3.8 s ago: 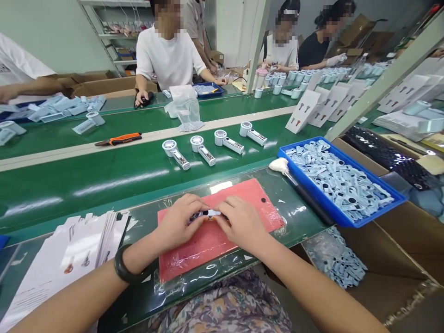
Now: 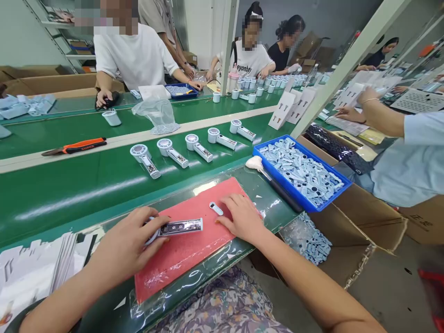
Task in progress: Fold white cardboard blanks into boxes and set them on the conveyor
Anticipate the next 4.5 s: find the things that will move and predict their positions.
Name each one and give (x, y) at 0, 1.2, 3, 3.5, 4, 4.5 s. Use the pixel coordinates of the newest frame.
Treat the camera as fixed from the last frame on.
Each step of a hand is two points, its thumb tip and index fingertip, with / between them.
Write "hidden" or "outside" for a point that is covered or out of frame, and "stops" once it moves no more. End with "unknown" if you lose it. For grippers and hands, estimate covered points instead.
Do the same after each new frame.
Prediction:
light blue handheld fan body: (173, 228) (186, 236) hidden hidden (179, 230) (166, 232)
small light blue handle cover: (216, 209) (188, 240) hidden hidden (177, 222) (175, 228)
left hand: (163, 232)/(169, 223) (179, 241)/(184, 243) unknown
right hand: (215, 216)/(215, 205) (192, 239)/(185, 224) unknown

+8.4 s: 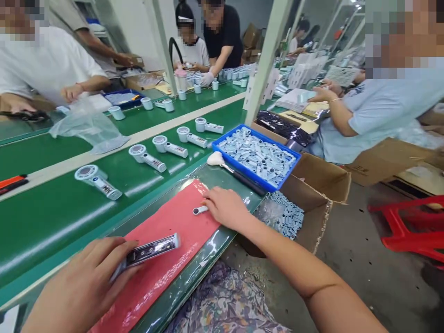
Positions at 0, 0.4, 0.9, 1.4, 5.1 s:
light blue handheld fan body: hidden (158, 243) (150, 252) (164, 260) (112, 181)
small light blue handle cover: (201, 210) (177, 223) (155, 245) (166, 257) hidden
right hand: (203, 203)/(203, 199) (185, 224)/(181, 223) (163, 240)/(162, 244) (170, 263)/(155, 254) unknown

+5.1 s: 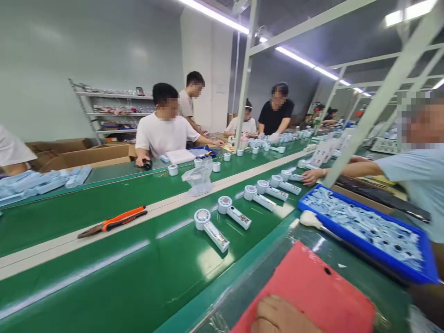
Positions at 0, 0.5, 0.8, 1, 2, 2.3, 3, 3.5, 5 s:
light blue handheld fan body: hidden hidden hidden hidden outside outside outside outside (219, 221)
small light blue handle cover: hidden hidden hidden (272, 273) outside outside outside outside hidden

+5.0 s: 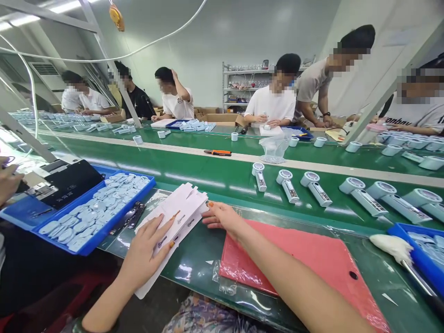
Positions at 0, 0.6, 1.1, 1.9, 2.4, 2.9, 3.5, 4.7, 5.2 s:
white cardboard box blank: (173, 229) (172, 232) (167, 316) outside outside (202, 310) outside outside hidden
left hand: (166, 240)/(172, 220) (164, 259)/(177, 242) (154, 303)/(171, 266) outside/(198, 301) outside/(207, 319) (192, 306)/(176, 243) (206, 318)/(179, 263) (218, 322)/(232, 294) (243, 321)/(232, 273)

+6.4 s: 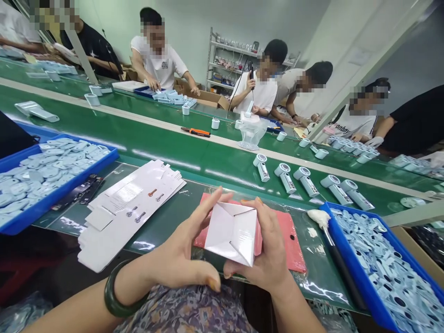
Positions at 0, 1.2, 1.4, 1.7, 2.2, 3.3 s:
white cardboard box blank: (231, 235) (244, 140) (251, 145) stops
white cardboard box blank: (132, 211) (132, 211) (149, 214) (147, 255) (160, 308) (148, 267)
left hand: (222, 265)/(221, 191) (144, 215)/(149, 192) (151, 236)/(160, 211) (135, 244)/(142, 215) (153, 324)/(173, 254) (145, 309)/(138, 231)
right hand: (220, 269)/(255, 199) (229, 165)/(238, 166) (192, 190)/(192, 185) (186, 241)/(185, 227) (176, 323)/(170, 306) (202, 233)/(197, 222)

